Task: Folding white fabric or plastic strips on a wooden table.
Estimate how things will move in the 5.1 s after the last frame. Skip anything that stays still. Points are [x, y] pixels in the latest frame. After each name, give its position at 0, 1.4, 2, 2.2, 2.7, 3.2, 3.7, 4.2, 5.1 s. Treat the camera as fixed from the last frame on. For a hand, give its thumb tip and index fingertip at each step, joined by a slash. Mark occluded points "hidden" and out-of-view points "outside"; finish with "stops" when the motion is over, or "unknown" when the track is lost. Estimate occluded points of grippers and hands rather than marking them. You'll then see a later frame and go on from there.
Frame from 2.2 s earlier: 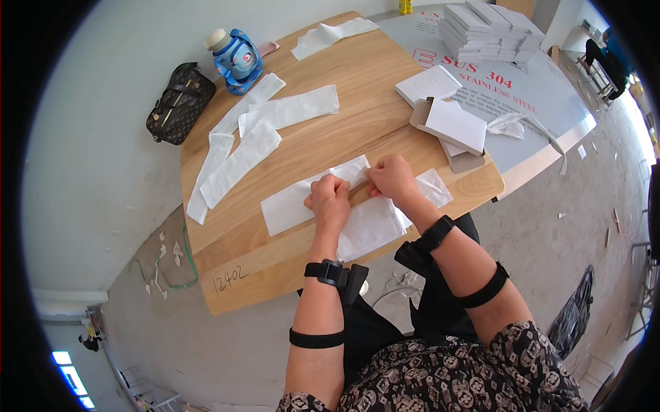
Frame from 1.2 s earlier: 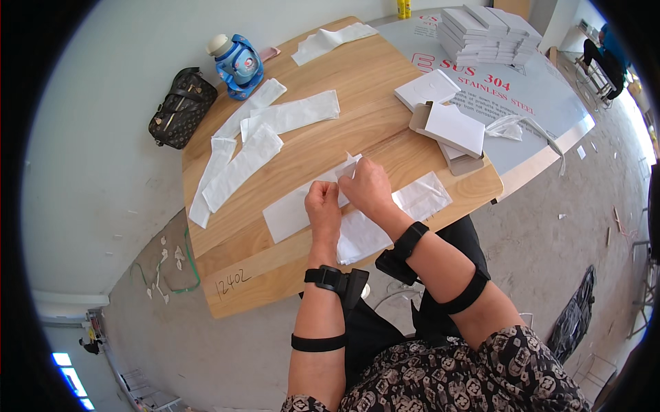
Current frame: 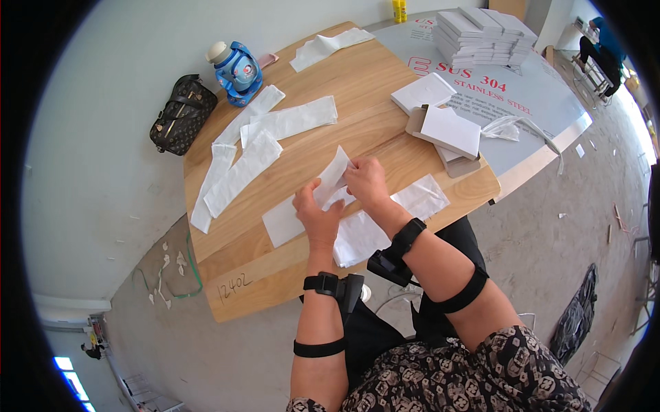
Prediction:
white plastic strip: [332, 177] [338, 231] [323, 251] [326, 250] [326, 249] [307, 261] [307, 261] [297, 258] [314, 258]
white plastic strip: [412, 201] [412, 201] [412, 201] [413, 202] [412, 206] [375, 224] [367, 230] [357, 236] [352, 242]
left hand: [326, 193]/[321, 190] [324, 242]/[320, 238] [400, 246]/[379, 211] [409, 247]/[383, 210] [403, 247]/[384, 210] [350, 224]/[351, 236] [343, 229]/[340, 235] [325, 239]/[323, 235] [292, 260]/[293, 236]
right hand: [348, 169]/[344, 176] [393, 223]/[397, 225] [394, 221]/[399, 224] [416, 207]/[424, 196] [428, 196]/[432, 181] [376, 254]/[371, 238] [367, 261]/[374, 221] [373, 272]/[357, 232] [380, 268]/[358, 233]

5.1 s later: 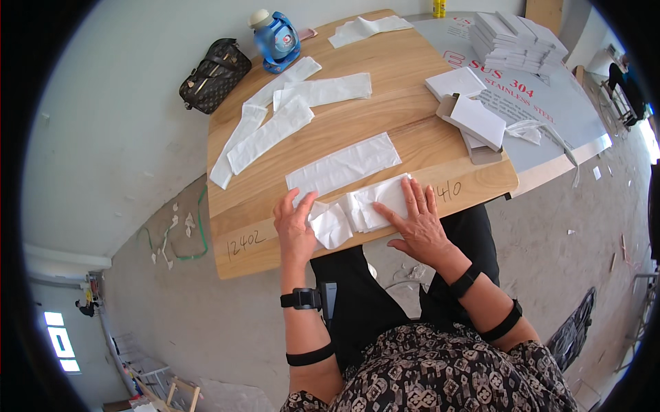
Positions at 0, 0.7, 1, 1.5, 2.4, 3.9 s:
white plastic strip: [330, 224] [350, 211] [356, 212] [348, 204] [392, 192] [318, 217]
white plastic strip: [376, 203] [385, 218] stops
left hand: [307, 225]/[312, 200] [349, 198]/[347, 191] [328, 209]/[323, 200] [340, 240]/[302, 215] [335, 225]/[331, 212] [258, 246]/[238, 239]
right hand: [393, 244]/[377, 205] [377, 242]/[375, 191] [379, 195]/[386, 188] [374, 178]/[373, 175] [449, 163]/[445, 160] [413, 219]/[416, 209]

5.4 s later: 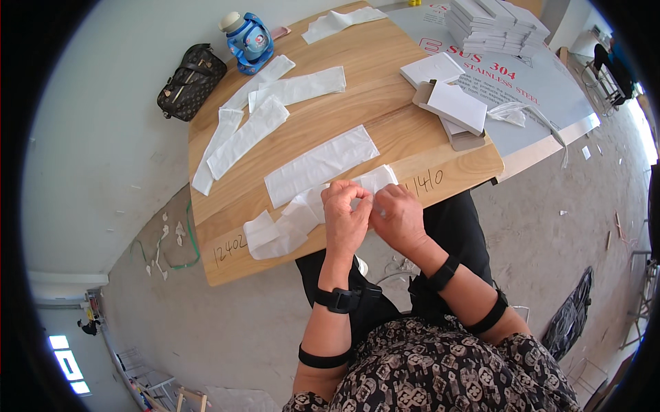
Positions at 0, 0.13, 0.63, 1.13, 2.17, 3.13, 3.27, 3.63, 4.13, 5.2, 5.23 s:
white plastic strip: [296, 217] [296, 217] [296, 217] [311, 208] [317, 208] [317, 209] [317, 208] [302, 225] stops
white plastic strip: [373, 183] [371, 190] [411, 174] [407, 175] [402, 175] [389, 182] [389, 181] [410, 176] [415, 173] [365, 192] [364, 193]
left hand: [365, 199]/[363, 198] [359, 202]/[355, 196] [372, 221]/[371, 207] [310, 208]/[299, 200] [319, 214]/[311, 210] [307, 217]/[305, 212] [307, 219]/[305, 213] [375, 210]/[365, 171] [403, 220]/[380, 180] [350, 195]/[345, 197] [349, 195]/[344, 197]
right hand: [367, 212]/[378, 204] [388, 190]/[397, 196] [451, 161]/[457, 157] [397, 190]/[401, 186] [396, 198]/[399, 193] [395, 176]/[394, 172] [395, 176]/[394, 168] [434, 167]/[446, 151] [439, 171]/[448, 170] [369, 220]/[375, 181] [367, 221]/[374, 181]

